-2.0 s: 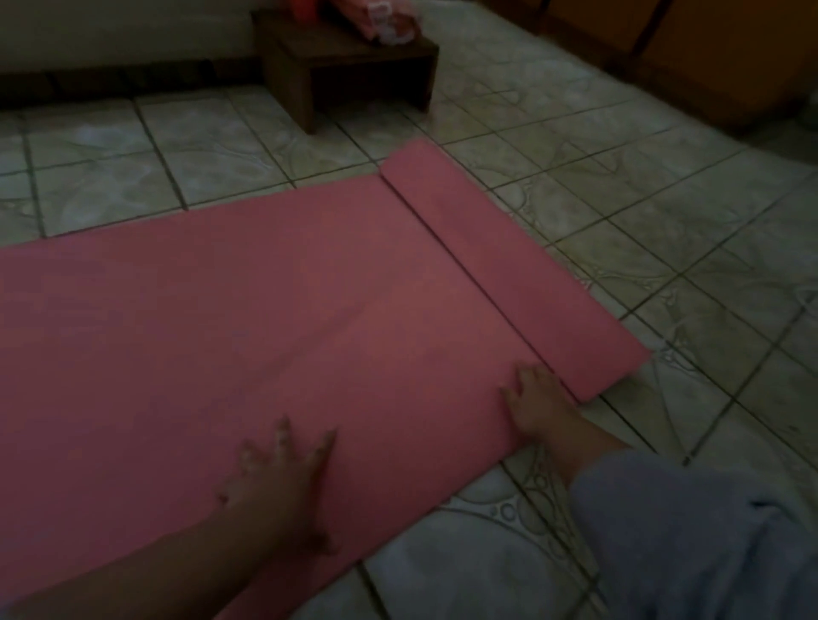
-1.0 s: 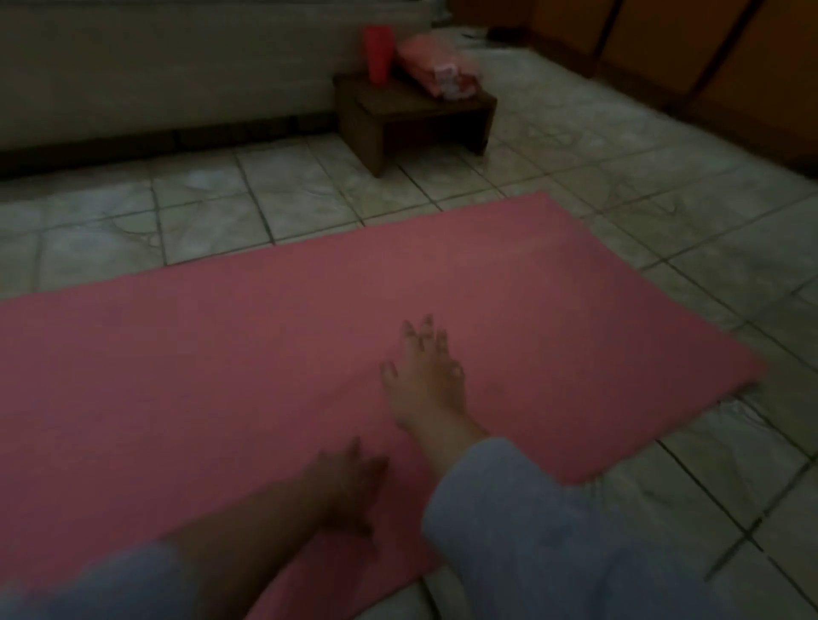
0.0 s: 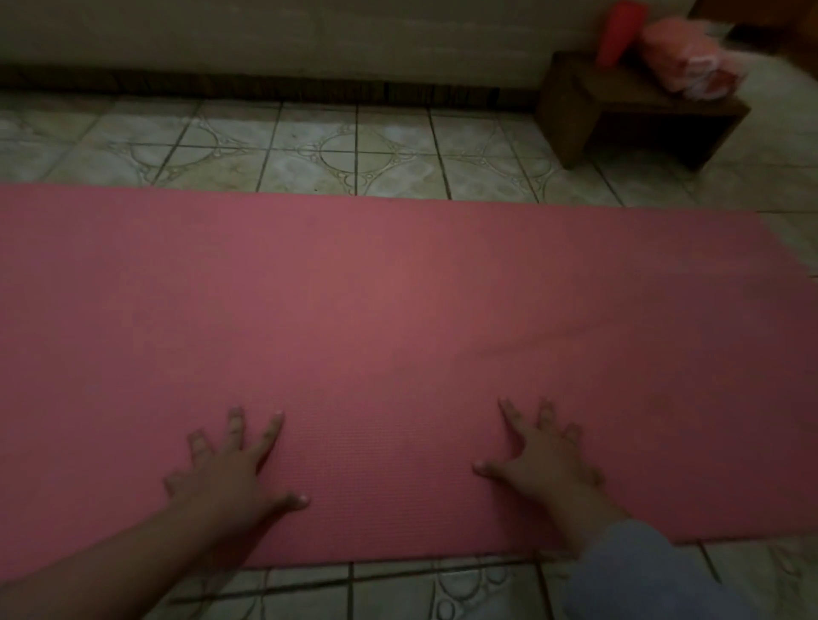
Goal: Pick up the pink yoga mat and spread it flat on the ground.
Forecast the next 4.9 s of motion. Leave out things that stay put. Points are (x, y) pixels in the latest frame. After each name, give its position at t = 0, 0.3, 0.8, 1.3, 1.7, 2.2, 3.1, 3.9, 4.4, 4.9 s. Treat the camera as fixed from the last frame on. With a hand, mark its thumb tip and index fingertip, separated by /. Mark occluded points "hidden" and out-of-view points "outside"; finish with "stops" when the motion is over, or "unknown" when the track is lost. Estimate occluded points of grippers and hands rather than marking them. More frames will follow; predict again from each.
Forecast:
pink yoga mat: (371, 358) (370, 336) (354, 310) (345, 296) (358, 311) (363, 297) (360, 284) (369, 281) (369, 294) (371, 302)
left hand: (311, 498)/(271, 407) (321, 463)/(290, 380) (322, 426)/(303, 350) (334, 358)/(311, 309) (340, 430)/(307, 333) (352, 398)/(319, 313) (316, 361)/(269, 307) (316, 352)/(246, 321) (336, 375)/(272, 329) (341, 380)/(274, 336)
right hand: (470, 464)/(504, 394) (474, 434)/(504, 371) (476, 392)/(504, 336) (506, 323)/(523, 272) (462, 422)/(487, 341) (471, 398)/(488, 316) (456, 368)/(473, 306) (487, 396)/(501, 319) (513, 407)/(527, 327) (523, 420)/(541, 334)

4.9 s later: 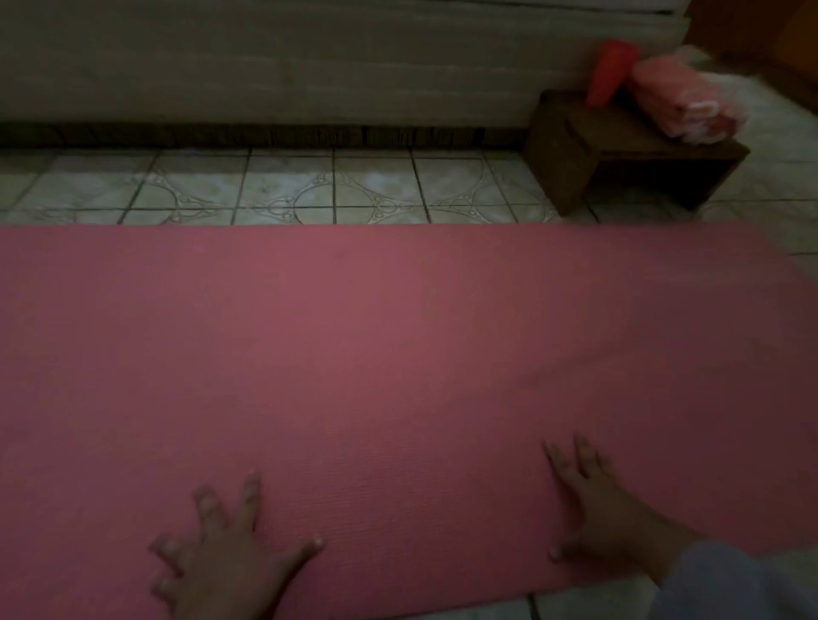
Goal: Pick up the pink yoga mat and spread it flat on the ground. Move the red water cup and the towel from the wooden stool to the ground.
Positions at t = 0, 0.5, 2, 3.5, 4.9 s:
pink yoga mat: (358, 396) (377, 387) (386, 375) stops
left hand: (326, 533)/(243, 466) (266, 508)/(189, 447) (357, 512)/(322, 433) unknown
right hand: (545, 555)/(555, 433) (448, 499)/(472, 406) (447, 478)/(464, 414) unknown

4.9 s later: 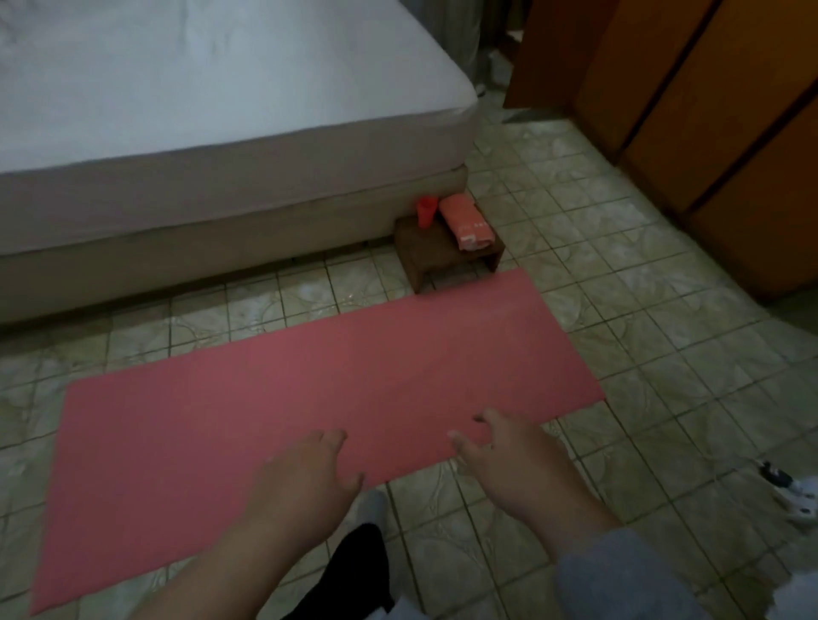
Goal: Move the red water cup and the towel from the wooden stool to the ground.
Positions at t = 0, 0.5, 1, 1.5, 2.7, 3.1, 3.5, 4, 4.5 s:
red plastic cup: (427, 211) (427, 211) (427, 211) (427, 211) (427, 211) (426, 209) (425, 209) (398, 215) (355, 260)
folded orange towel: (467, 221) (467, 221) (467, 221) (467, 221) (467, 221) (464, 225) (453, 228) (439, 234) (428, 236)
left hand: (368, 461)/(351, 422) (486, 265)/(474, 246) (511, 196)/(491, 186) (490, 120)/(473, 119) (443, 220)/(414, 198) (440, 221)/(410, 201) (438, 217)/(411, 196) (407, 220)/(388, 205) (364, 260)/(343, 253)
right hand: (449, 424)/(470, 411) (539, 322)/(545, 331) (558, 186)/(560, 191) (534, 126)/(535, 137) (468, 211)/(473, 202) (470, 220)/(469, 207) (459, 224)/(458, 212) (445, 229)/(442, 215) (434, 231)/(429, 218)

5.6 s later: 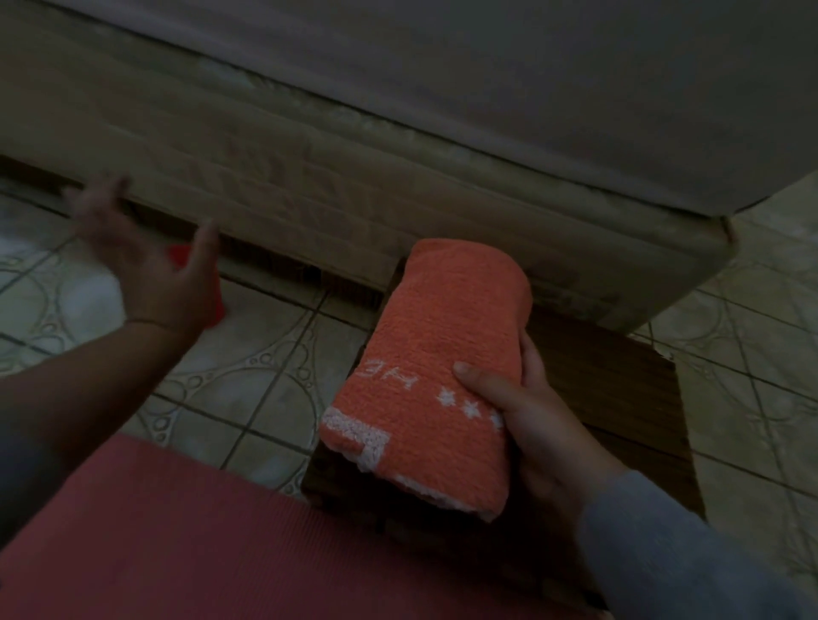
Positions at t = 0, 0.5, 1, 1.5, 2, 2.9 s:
folded orange towel: (437, 371) (435, 366) (448, 373) (432, 368) (258, 317) (259, 355)
left hand: (202, 213)/(129, 188) (466, 285)/(411, 233) (440, 367)/(403, 308) (433, 415)/(399, 342) (219, 351)/(226, 261) (239, 389)/(218, 315)
right hand: (457, 380)/(499, 313) (467, 310)/(525, 282) (476, 390)/(538, 330) (443, 403)/(495, 323) (225, 335)/(310, 270) (258, 399)/(305, 358)

